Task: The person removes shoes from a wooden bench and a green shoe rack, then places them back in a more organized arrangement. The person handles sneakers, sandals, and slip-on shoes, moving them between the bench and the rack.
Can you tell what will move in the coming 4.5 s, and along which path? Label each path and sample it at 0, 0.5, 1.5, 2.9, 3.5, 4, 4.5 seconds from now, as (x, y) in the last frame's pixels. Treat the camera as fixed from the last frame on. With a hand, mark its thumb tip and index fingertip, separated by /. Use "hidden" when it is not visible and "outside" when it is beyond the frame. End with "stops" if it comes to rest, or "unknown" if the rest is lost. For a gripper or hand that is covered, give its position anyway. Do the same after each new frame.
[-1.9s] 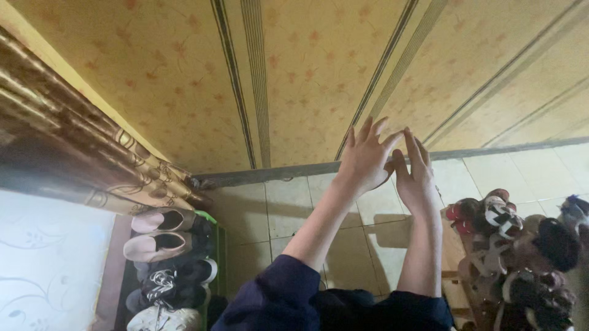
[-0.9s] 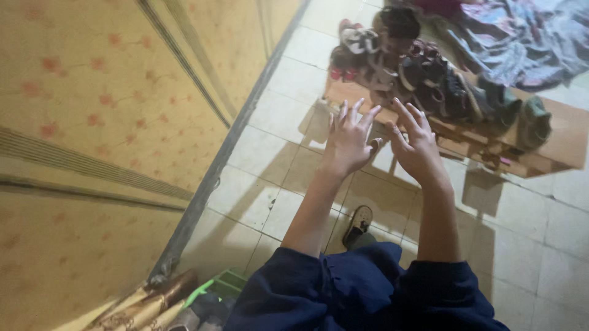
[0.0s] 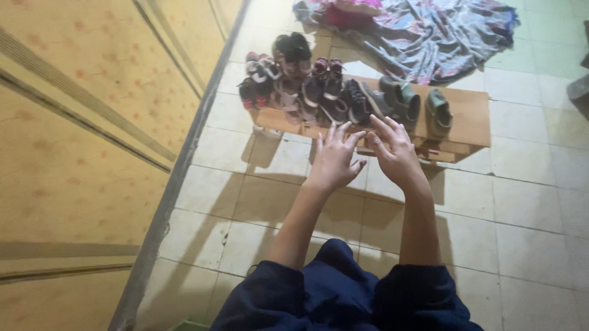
green slip-on shoe: (439, 112) (439, 112) (439, 112) (439, 112) (456, 113) (477, 32) (406, 18)
left hand: (366, 162)/(364, 130) (445, 171)/(451, 139) (486, 146)/(495, 125) (455, 126)/(448, 114) (452, 122)/(442, 111) (471, 60)/(450, 38) (418, 47)/(383, 27)
right hand: (370, 136)/(375, 116) (461, 141)/(467, 124) (508, 119)/(520, 117) (453, 132)/(452, 130) (453, 127)/(455, 127) (481, 51)/(478, 46) (438, 31)/(433, 20)

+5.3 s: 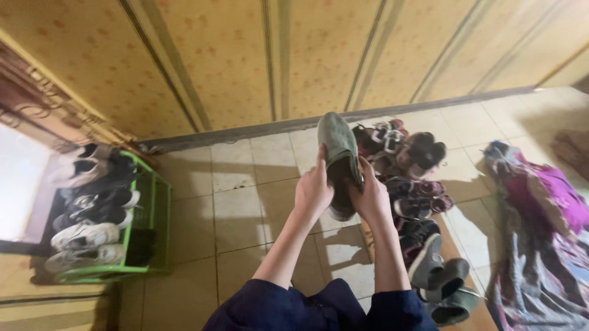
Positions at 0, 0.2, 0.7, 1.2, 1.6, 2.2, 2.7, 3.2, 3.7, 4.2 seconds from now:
green slip-on shoe: (339, 164) (313, 157) (249, 139) (206, 136) (164, 145) (100, 144) (57, 150) (34, 141) (12, 151) (21, 158)
left hand: (325, 182)/(319, 144) (299, 178)/(295, 139) (245, 163)/(225, 133) (206, 163)/(180, 138) (175, 167)/(140, 152) (116, 165)/(79, 153) (77, 169)/(39, 159) (57, 155)/(17, 154) (40, 166)/(3, 167) (46, 174)/(10, 172)
right hand: (348, 181)/(361, 155) (331, 164)/(337, 157) (266, 140)/(265, 128) (221, 131)/(219, 121) (177, 137)/(170, 127) (108, 137)/(102, 126) (63, 142)/(62, 132) (40, 131)/(36, 123) (33, 145)/(21, 137) (46, 154)/(28, 146)

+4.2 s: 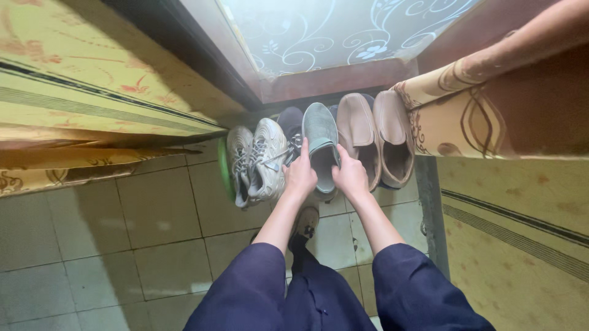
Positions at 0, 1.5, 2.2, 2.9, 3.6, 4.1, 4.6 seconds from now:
green slip-on shoe: (321, 145) (322, 150) (330, 179) (330, 179) (330, 179) (330, 179) hidden
left hand: (308, 172)/(302, 138) (318, 180)/(307, 150) (345, 205)/(352, 172) outside outside outside outside
right hand: (334, 167)/(340, 144) (352, 173)/(350, 156) (371, 196)/(373, 181) outside outside outside outside

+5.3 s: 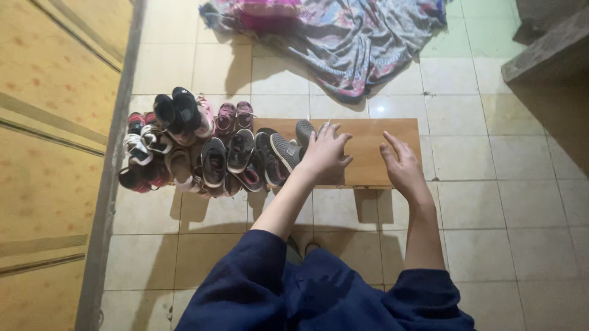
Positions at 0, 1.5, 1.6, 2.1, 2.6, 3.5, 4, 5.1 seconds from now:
green slip-on shoe: hidden (343, 149) (345, 151) (366, 141) (296, 120) outside outside outside
left hand: (350, 159)/(348, 135) (344, 147)/(337, 134) (345, 149)/(337, 137) (345, 139)/(335, 128) (306, 141)/(276, 128) outside outside outside
right hand: (380, 145)/(385, 131) (354, 144)/(345, 129) (357, 145)/(349, 130) (376, 128)/(371, 122) (313, 116)/(297, 105) outside outside outside

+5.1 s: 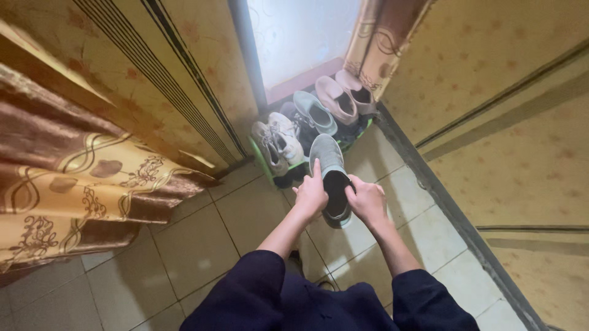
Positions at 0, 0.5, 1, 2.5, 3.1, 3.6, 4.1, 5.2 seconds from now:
green slip-on shoe: (315, 112) (315, 112) (315, 112) (317, 113) (318, 111) (326, 132) stops
green slip-on shoe: (330, 178) (310, 160) (297, 132) (292, 118) (294, 114) (302, 119) (310, 147) (310, 147)
left hand: (322, 194)/(314, 158) (300, 169)/(291, 140) (292, 141)/(282, 115) (285, 128)/(279, 104) (295, 128)/(281, 107) (301, 131)/(290, 114) (327, 125)/(321, 103) outside
right hand: (347, 185)/(346, 178) (331, 154)/(333, 150) (337, 120)/(339, 111) (328, 113)/(323, 93) (317, 119)/(321, 93) (328, 116)/(336, 94) (362, 118)/(373, 101) outside

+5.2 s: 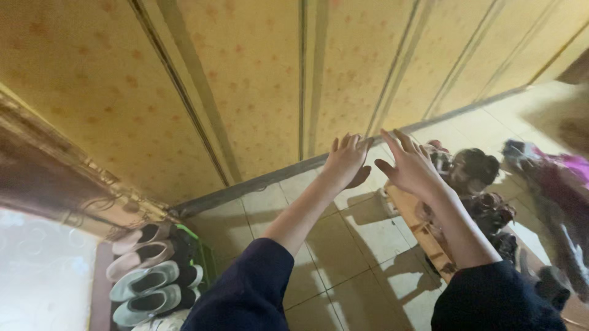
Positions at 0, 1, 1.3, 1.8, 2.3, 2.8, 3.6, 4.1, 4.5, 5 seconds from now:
gray perforated slip-on shoe: (552, 287) (552, 287) (552, 287) (552, 287) (552, 287) (552, 287) (557, 309) (572, 311) outside (583, 188)
left hand: (367, 171)/(366, 140) (529, 253)/(545, 228) (549, 257)/(569, 239) (560, 274)/(588, 267) (552, 302)/(570, 294) (558, 307)/(566, 295) (550, 312)/(553, 299) (556, 312)/(555, 296) outside (576, 211)/(567, 166)
right hand: (377, 163)/(384, 129) outside outside outside outside outside outside/(545, 323) (560, 328)/(563, 330) outside outside

